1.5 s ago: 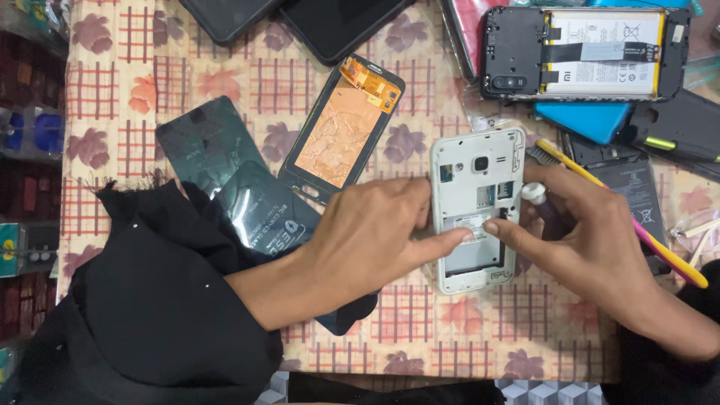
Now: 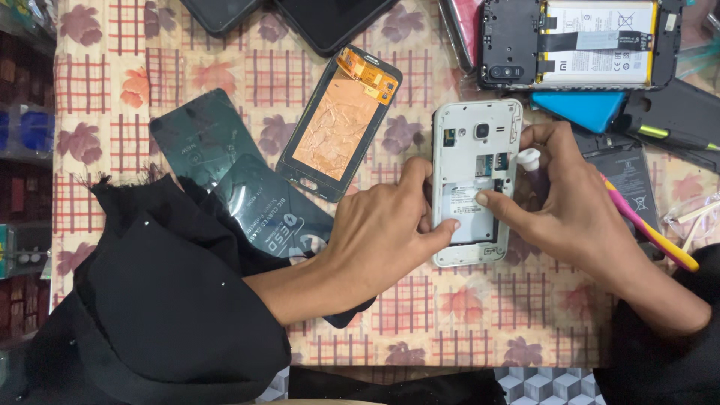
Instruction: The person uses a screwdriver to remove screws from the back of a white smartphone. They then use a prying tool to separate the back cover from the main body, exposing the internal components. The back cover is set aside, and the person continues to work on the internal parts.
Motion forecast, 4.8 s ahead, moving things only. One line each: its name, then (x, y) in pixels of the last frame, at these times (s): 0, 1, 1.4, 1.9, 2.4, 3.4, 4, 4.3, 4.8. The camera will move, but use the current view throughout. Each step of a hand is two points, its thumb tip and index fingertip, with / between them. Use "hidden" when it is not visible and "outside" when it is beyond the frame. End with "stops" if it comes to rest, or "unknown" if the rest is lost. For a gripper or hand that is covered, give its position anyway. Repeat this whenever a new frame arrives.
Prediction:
white phone back frame: (475, 181) (469, 181) (468, 182) (467, 182) stops
phone body with circuit board: (469, 205) (463, 202) (461, 202) stops
purple screwdriver with white cap: (537, 178) (590, 265) (577, 307) (569, 321) (569, 322) (565, 314) (582, 302) stops
left hand: (448, 224)/(426, 181) (439, 219)/(418, 187) (439, 220)/(416, 187) (438, 220)/(417, 188) (437, 221)/(414, 187) stops
right hand: (490, 200)/(526, 153) (550, 285)/(625, 258) (590, 327)/(538, 293) (564, 342)/(569, 326) (596, 337)/(553, 309) (589, 344)/(532, 297) (623, 331)/(557, 292) (616, 326)/(563, 292) (620, 333)/(558, 291)

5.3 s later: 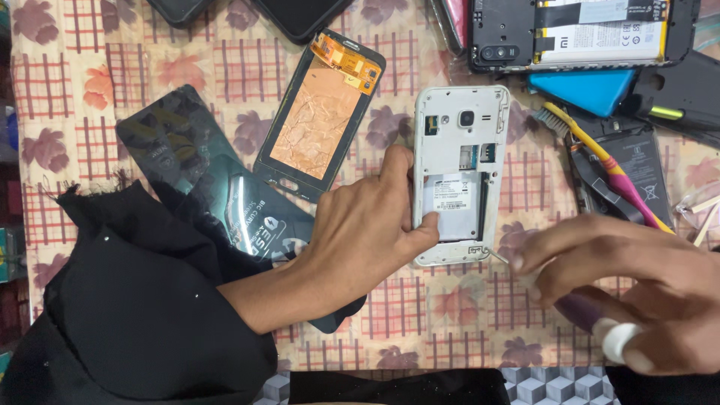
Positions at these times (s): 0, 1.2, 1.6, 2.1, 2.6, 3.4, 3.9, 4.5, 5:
purple screwdriver with white cap: (581, 312) (593, 301) (603, 291) (602, 301) (607, 289) (586, 290) (584, 293) outside outside
right hand: (586, 344)/(575, 331) (636, 333)/(559, 285) (593, 315)/(555, 281) (645, 317)/(561, 284) (561, 296)/(552, 284) (552, 291)/(555, 256) (550, 294)/(531, 271) outside (669, 142)/(678, 84)

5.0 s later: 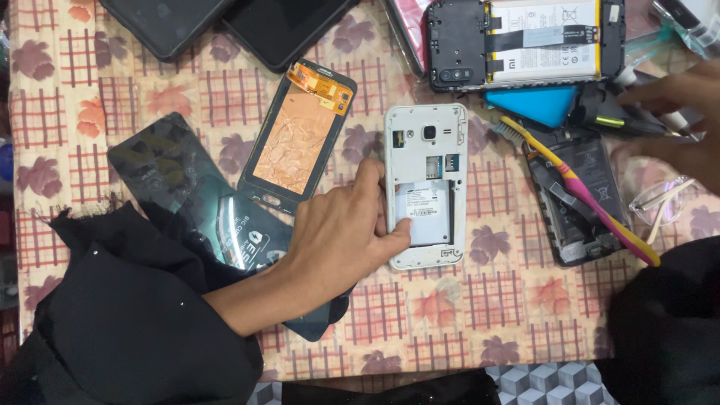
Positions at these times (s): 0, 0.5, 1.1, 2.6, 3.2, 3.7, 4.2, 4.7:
green and black screwdriver: (611, 121) (617, 126) (550, 273) (529, 296) (518, 301) (525, 291) (533, 303) (530, 305)
right hand: (627, 149)/(629, 96) (626, 149)/(620, 117) (600, 292)/(562, 259) (599, 334)/(519, 288) (584, 341)/(512, 259) (582, 313)/(502, 276) (598, 337)/(508, 292) (581, 336)/(508, 295)

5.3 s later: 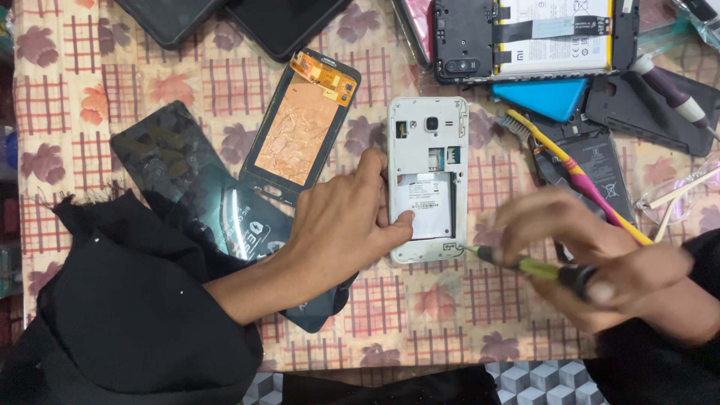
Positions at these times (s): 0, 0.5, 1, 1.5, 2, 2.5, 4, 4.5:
green and black screwdriver: (540, 269) (539, 291) (544, 283) (536, 283) (524, 253) (519, 285) (456, 237) (455, 218)
left hand: (406, 217)/(382, 177) (407, 217)/(383, 177) (412, 221)/(387, 178) (408, 219)/(384, 174) (401, 216)/(379, 170) (401, 218)/(379, 173) (411, 222)/(387, 180) (413, 264)/(384, 186)
right hand: (556, 311)/(520, 257) (552, 327)/(539, 275) (522, 290)/(589, 307) (515, 299)/(568, 294) (509, 271)/(555, 256) (529, 284)/(566, 307) (464, 273)/(462, 246) (462, 266)/(453, 231)

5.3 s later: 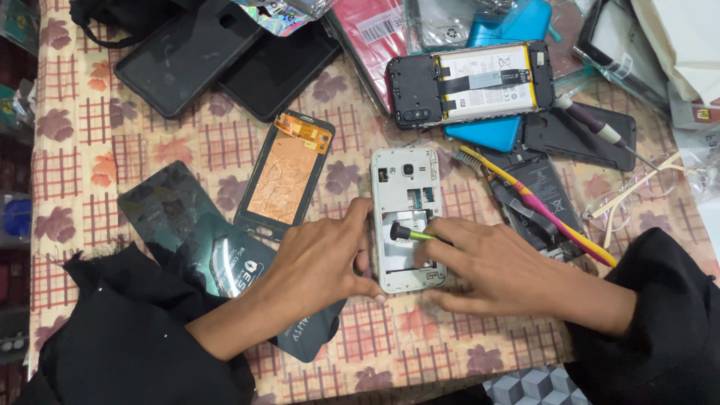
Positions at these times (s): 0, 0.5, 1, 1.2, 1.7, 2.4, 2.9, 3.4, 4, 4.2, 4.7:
white phone back frame: (408, 214) (407, 216) (396, 226) (395, 222) (392, 221) (339, 191) (348, 195) (337, 224) (335, 209) (323, 222) (313, 222)
phone body with circuit board: (406, 222) (406, 227) (408, 231) (405, 232) (398, 235) (445, 231) stops
green and black screwdriver: (422, 236) (428, 243) (427, 252) (429, 253) (496, 231) (467, 196) stops
left hand: (384, 302)/(368, 219) (403, 315)/(366, 221) (391, 302)/(354, 251) (380, 307)/(360, 255) (373, 235)/(383, 239) (323, 198)/(336, 201) (343, 237)/(320, 241) (340, 270)/(356, 238) (326, 244)/(338, 219) (334, 255)/(335, 246) (337, 254)/(333, 256)
right hand: (434, 300)/(426, 257) (431, 299)/(411, 270) (436, 307)/(415, 282) (432, 302)/(412, 277) (442, 267)/(443, 248) (454, 230)/(473, 225) (455, 231)/(474, 227) (455, 232)/(472, 225) (455, 231)/(473, 223) (455, 230)/(473, 221) (453, 225)/(476, 221)

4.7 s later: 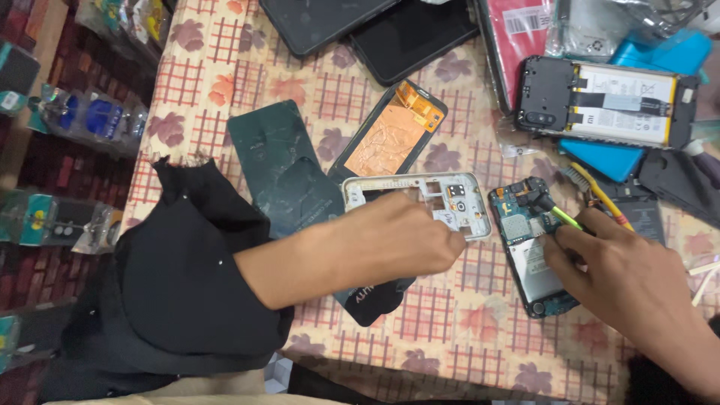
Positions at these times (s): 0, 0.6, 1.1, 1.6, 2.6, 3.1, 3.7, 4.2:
white phone back frame: (416, 200) (407, 195) (412, 197) (406, 211) (452, 179) (465, 196) (445, 151) (446, 149)
left hand: (431, 239)/(427, 239) (424, 240)/(415, 239) (430, 248)/(420, 247) (424, 250)/(419, 246) (442, 162)/(453, 144) (451, 178)/(460, 168) (434, 133)/(439, 126) (438, 185)/(439, 145)
right hand: (544, 246)/(570, 250) (559, 250)/(571, 243) (556, 244)/(569, 229) (559, 242)/(572, 229) (561, 243)/(574, 233) (552, 244)/(569, 237) (552, 242)/(571, 240) (551, 240)/(577, 246)

